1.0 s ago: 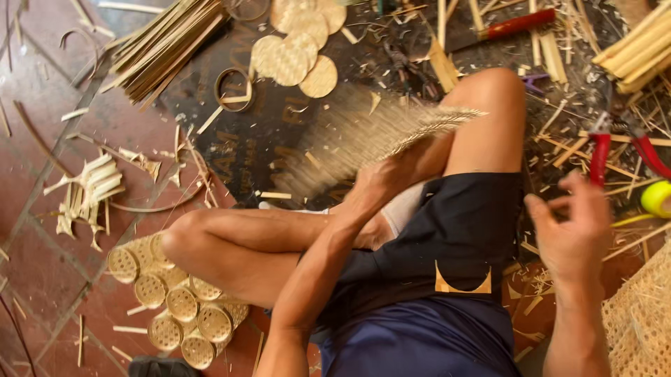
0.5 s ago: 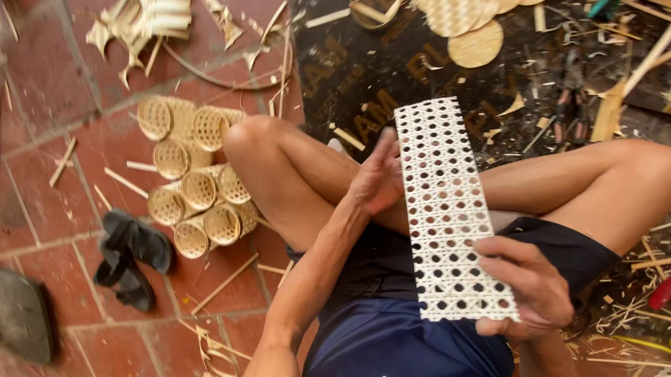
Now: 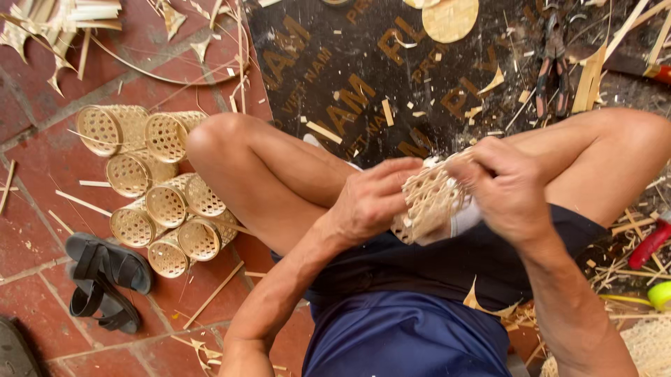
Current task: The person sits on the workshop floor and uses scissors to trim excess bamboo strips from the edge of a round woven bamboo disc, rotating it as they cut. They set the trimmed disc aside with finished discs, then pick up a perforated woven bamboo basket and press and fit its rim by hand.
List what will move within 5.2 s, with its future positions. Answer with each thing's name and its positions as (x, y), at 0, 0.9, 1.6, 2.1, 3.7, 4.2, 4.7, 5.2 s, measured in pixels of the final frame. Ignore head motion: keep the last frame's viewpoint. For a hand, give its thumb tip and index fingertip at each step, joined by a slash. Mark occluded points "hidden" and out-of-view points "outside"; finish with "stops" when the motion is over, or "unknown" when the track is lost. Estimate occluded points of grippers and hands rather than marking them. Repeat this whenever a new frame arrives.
perforated woven bamboo sheet: (432, 199) (404, 126) (361, 99) (380, 102) (380, 105) (385, 113) (408, 158) (410, 185)
bamboo rim ring: outside outside outside (380, 95) (365, 110) (378, 124) (392, 162) (398, 192)
pale bamboo rim ring: hidden hidden hidden hidden hidden (467, 78) (418, 155) (413, 181)
left hand: (407, 201)/(424, 184) (397, 142)/(383, 90) (384, 127)/(329, 69) (399, 122)/(342, 76) (399, 133)/(352, 80) (402, 142)/(363, 81) (396, 196)/(407, 122) (384, 221)/(412, 142)
right hand: (455, 169)/(462, 168) (400, 113)/(412, 79) outside (415, 82)/(408, 64) outside (504, 26)/(495, 22) (409, 117)/(402, 102) (405, 141)/(394, 132)

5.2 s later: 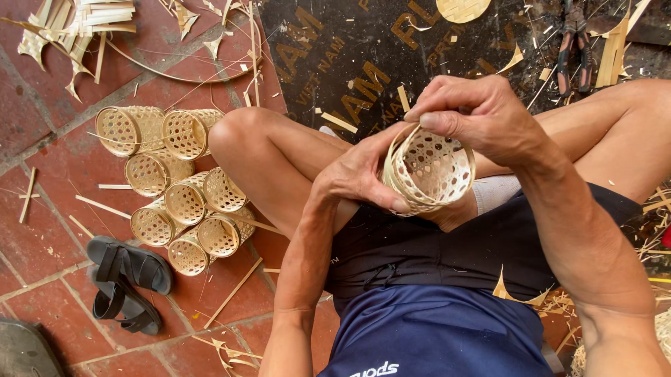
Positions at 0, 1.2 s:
perforated woven bamboo sheet: (430, 170) (468, 125)
bamboo rim ring: (419, 176) (443, 127)
pale bamboo rim ring: (433, 165) (460, 126)
left hand: (404, 208)/(429, 128) (462, 184)/(459, 69)
right hand: (424, 124)/(411, 116) (478, 101)/(471, 94)

